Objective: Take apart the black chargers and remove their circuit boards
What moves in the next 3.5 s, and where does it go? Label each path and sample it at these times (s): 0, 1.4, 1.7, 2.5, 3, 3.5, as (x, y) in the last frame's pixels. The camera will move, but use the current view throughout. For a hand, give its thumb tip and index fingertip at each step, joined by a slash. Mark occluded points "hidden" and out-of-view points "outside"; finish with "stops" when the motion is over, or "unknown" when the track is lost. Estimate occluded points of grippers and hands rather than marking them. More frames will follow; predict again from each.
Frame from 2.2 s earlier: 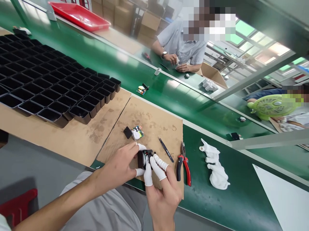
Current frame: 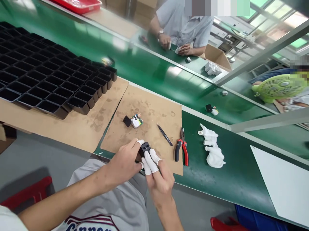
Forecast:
assembled black charger: (145, 151) (146, 149) (147, 150) (146, 151) (148, 149) (168, 155)
left hand: (136, 158)/(144, 151) (135, 159)/(146, 151) (135, 160)/(146, 152) (133, 159)/(141, 155) (136, 160)/(144, 155) (140, 151)/(139, 138)
right hand: (148, 160)/(148, 150) (149, 160)/(150, 150) (149, 162)/(152, 152) (146, 157)/(149, 148) (149, 161)/(150, 152) (176, 155)/(170, 146)

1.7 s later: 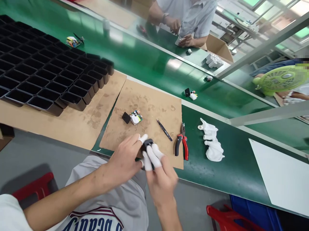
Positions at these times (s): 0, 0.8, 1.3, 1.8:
assembled black charger: (147, 146) (146, 147) (148, 145) (168, 151)
left hand: (136, 156)/(147, 148) (133, 155)/(141, 151) (136, 156)/(144, 151) (140, 147)/(139, 135)
right hand: (150, 158)/(152, 149) (147, 154)/(149, 144) (149, 158)/(150, 148) (177, 151)/(171, 142)

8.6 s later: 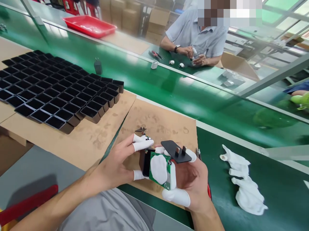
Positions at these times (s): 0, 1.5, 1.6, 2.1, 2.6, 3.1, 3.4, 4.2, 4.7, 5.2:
black charger shell: (145, 163) (140, 160) (140, 160) (141, 162) (144, 163) (141, 163) (140, 162) (140, 162) (142, 160) (140, 158)
circuit board with black plug cap: (161, 168) (152, 164) (152, 164) (148, 164) (157, 169) (151, 165) (149, 164) (148, 162) (146, 160) (143, 155)
left hand: (150, 171)/(157, 143) (150, 175)/(155, 145) (150, 173)/(155, 145) (141, 168)/(151, 150) (146, 169)/(152, 148) (149, 176)/(153, 145) (149, 175)/(153, 146) (148, 172)/(151, 145) (145, 167)/(148, 152) (146, 167)/(147, 151)
right hand: (161, 208)/(166, 155) (143, 187)/(152, 152) (143, 187)/(151, 152) (138, 179)/(143, 150) (155, 198)/(160, 157) (144, 190)/(151, 155) (142, 186)/(147, 153) (141, 179)/(146, 151) (140, 168)/(140, 147) (144, 168)/(134, 166)

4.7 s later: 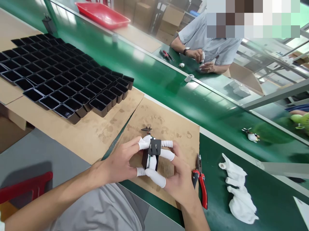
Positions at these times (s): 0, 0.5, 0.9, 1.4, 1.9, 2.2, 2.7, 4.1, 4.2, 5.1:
black charger shell: (147, 160) (147, 158) (140, 171) (136, 206) outside outside (126, 171) (144, 163) (142, 163) (138, 164)
circuit board with black plug cap: (153, 160) (151, 156) (150, 167) (139, 179) (102, 210) (88, 213) (129, 145) (142, 144) (140, 144) (138, 145)
black tweezers: hidden hidden (178, 164) (178, 164) (178, 164) (178, 164) (178, 164) (168, 191) (166, 190) (160, 188)
left hand: (149, 167)/(154, 152) (152, 168)/(155, 152) (142, 181)/(140, 158) outside/(128, 185) outside/(100, 221) outside/(88, 230) (127, 189)/(123, 155) (145, 173)/(141, 155) (144, 171)/(140, 153) (140, 172)/(136, 154)
right hand: (145, 168)/(149, 148) (149, 168)/(143, 166) (145, 186)/(157, 186) (144, 206)/(132, 186) outside/(138, 221) outside (206, 187)/(199, 176) (167, 180)/(159, 172) (166, 179)/(156, 173) (154, 175)/(152, 166)

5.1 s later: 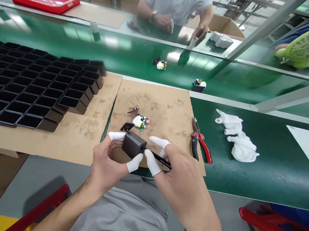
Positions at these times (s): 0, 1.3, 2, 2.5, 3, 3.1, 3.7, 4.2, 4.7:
black charger shell: (134, 146) (117, 134) (125, 136) (121, 136) (124, 138) (124, 139) (125, 139) (123, 141) (123, 146)
circuit board with black plug cap: (128, 128) (118, 120) (127, 135) (125, 134) (128, 135) (129, 137) (128, 136) (125, 139) (124, 145)
black tweezers: (161, 160) (177, 130) stops
circuit board with black plug cap: (199, 85) (199, 85) (175, 71) (164, 98) stops
left hand: (139, 153)/(129, 137) (118, 134)/(118, 124) (125, 143)/(117, 128) (120, 147)/(121, 130) (122, 148)/(117, 139) (124, 148)/(118, 139) (120, 148)/(118, 139) (117, 150)/(117, 147) (118, 150)/(112, 146)
right hand: (152, 150)/(149, 143) (175, 130)/(176, 123) (170, 65)/(175, 62) (125, 145)/(120, 126) (128, 145)/(127, 127) (129, 146)/(134, 125) (118, 133)/(116, 126) (120, 141)/(123, 124) (123, 154)/(113, 146)

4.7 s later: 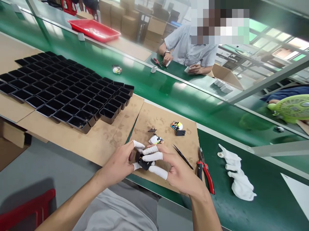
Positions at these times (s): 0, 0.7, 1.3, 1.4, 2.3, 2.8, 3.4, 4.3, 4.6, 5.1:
left hand: (134, 163)/(133, 159) (142, 163)/(143, 159) (144, 163)/(144, 160) (145, 166)/(146, 163) (141, 171)/(143, 169) (149, 168)/(147, 160) (146, 167)/(147, 162) (145, 167)/(146, 163) (148, 170)/(148, 166) (148, 168)/(146, 166)
right hand: (147, 168)/(139, 160) (150, 163)/(145, 156) (151, 165)/(145, 161) (155, 169)/(148, 164) (161, 176)/(155, 166) (151, 169)/(147, 163) (157, 173)/(148, 165) (160, 177)/(154, 167) (162, 178)/(154, 168) (158, 174)/(149, 164)

